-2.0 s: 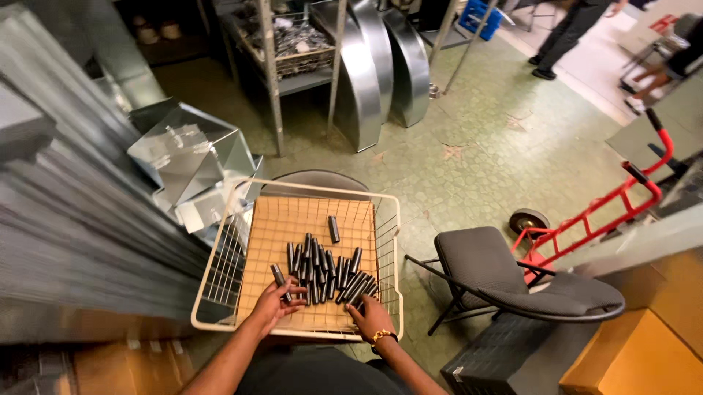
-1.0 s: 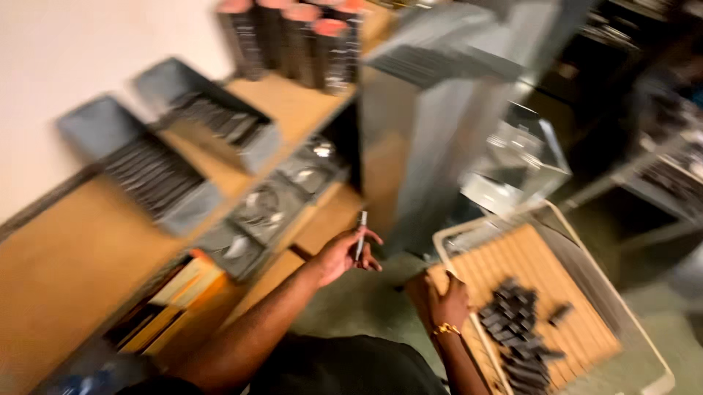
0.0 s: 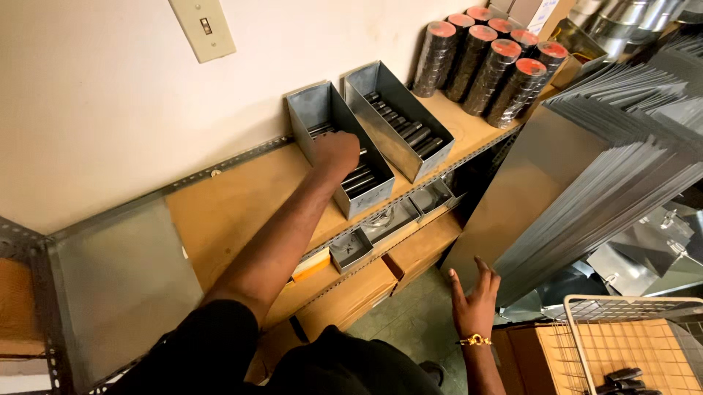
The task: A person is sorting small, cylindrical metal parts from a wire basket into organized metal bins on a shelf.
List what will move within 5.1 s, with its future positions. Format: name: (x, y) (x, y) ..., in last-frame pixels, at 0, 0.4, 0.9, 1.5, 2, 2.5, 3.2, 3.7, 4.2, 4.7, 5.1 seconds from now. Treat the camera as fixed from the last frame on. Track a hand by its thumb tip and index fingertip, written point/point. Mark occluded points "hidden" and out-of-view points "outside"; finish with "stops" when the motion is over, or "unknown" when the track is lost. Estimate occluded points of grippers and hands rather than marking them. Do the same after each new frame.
dark metal pipe nipple: hidden hidden hidden hidden hidden hidden (660, 367) (553, 273) (347, 150) (338, 159) hidden
left hand: (346, 155)/(349, 161) (344, 165)/(344, 171) (460, 208)/(466, 197) (590, 363)/(593, 355) (593, 371)/(595, 358) (596, 371)/(601, 356) (620, 352)/(620, 357) (554, 281)/(552, 279) (344, 163)/(340, 155) (324, 157)/(326, 165) (325, 163)/(326, 167)
right hand: (451, 274)/(476, 258) (472, 291)/(494, 278) (526, 338)/(556, 337) outside outside outside/(634, 386) (629, 374)/outside (558, 327)/(623, 280) (517, 287)/(563, 239) (513, 293)/(565, 251) (520, 301)/(574, 264)

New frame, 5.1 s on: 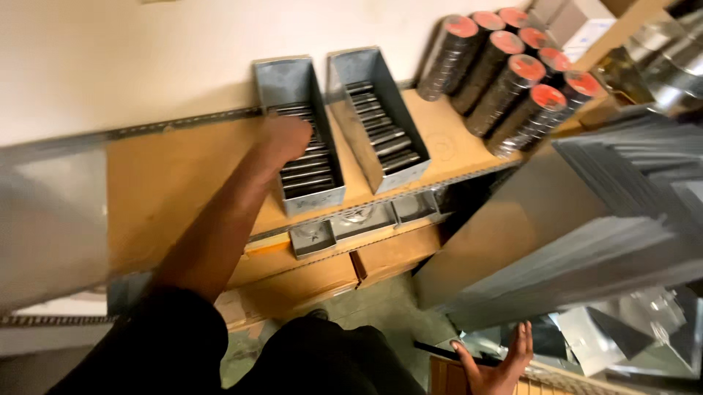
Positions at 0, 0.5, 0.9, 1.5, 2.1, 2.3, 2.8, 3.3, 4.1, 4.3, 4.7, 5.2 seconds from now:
thick dark metal pipe nipple: outside outside outside outside outside outside outside (549, 394) (384, 110) (385, 116) (382, 129) hidden
left hand: (295, 141)/(297, 146) (485, 285)/(489, 282) outside outside outside outside outside outside (379, 128)/(380, 105) (370, 122)/(371, 124) (369, 121)/(367, 126) (457, 207)/(472, 206)
right hand: (454, 346)/(522, 328) (486, 381)/(533, 391) outside outside outside outside outside outside (469, 347)/(541, 313) (483, 348)/(558, 330) (495, 372)/(576, 363) outside

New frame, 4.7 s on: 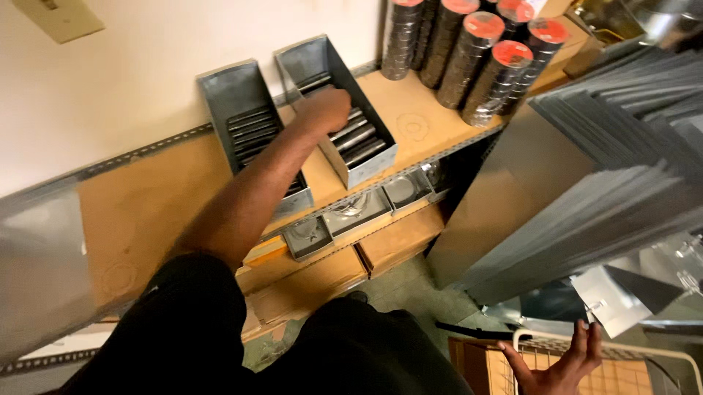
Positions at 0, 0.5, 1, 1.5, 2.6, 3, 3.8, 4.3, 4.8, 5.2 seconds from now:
thick dark metal pipe nipple: outside outside outside outside outside outside (516, 296) (377, 156) (336, 90) (334, 101)
left hand: (336, 110)/(337, 115) (432, 183)/(447, 180) outside outside outside outside (529, 306)/(527, 291) (388, 167)/(386, 153) (346, 98)/(328, 98) (343, 110)/(320, 104)
right hand: (501, 344)/(581, 324) (521, 394)/outside outside outside outside outside (551, 377)/(550, 363) (493, 266)/(492, 243) (490, 238)/(487, 223) (491, 252)/(491, 230)

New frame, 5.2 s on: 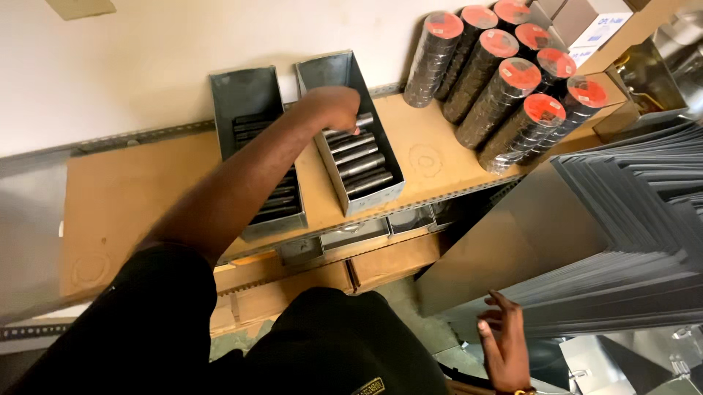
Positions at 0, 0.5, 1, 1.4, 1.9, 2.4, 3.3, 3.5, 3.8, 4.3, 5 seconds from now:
dark metal pipe nipple: hidden hidden hidden hidden hidden hidden (463, 390) (386, 286) (238, 150) (264, 151) hidden
left hand: (358, 136)/(334, 126) (352, 133)/(348, 137) (467, 248)/(458, 234) outside outside outside outside (374, 306)/(387, 282) (238, 159)/(233, 143) (246, 154)/(242, 163) (259, 143)/(263, 145)
right hand: (485, 321)/(490, 294) (489, 333)/(496, 308) outside outside outside outside outside/(475, 393) (438, 377)/(464, 347) (420, 339)/(439, 307) (410, 291)/(431, 257) (420, 300)/(442, 269)

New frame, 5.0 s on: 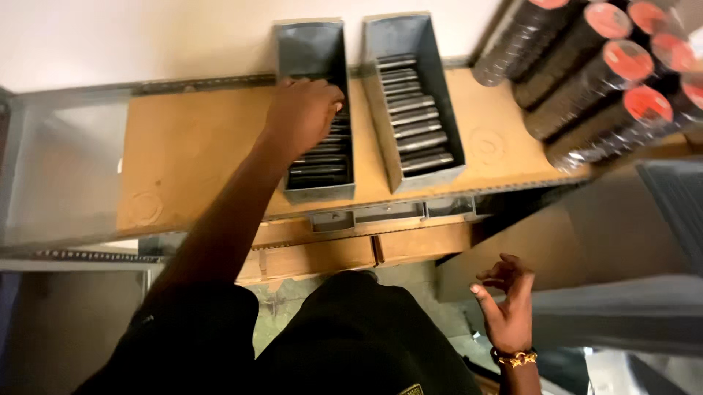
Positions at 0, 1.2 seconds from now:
left hand: (334, 103)/(337, 105) outside
right hand: (475, 286)/(502, 259) outside

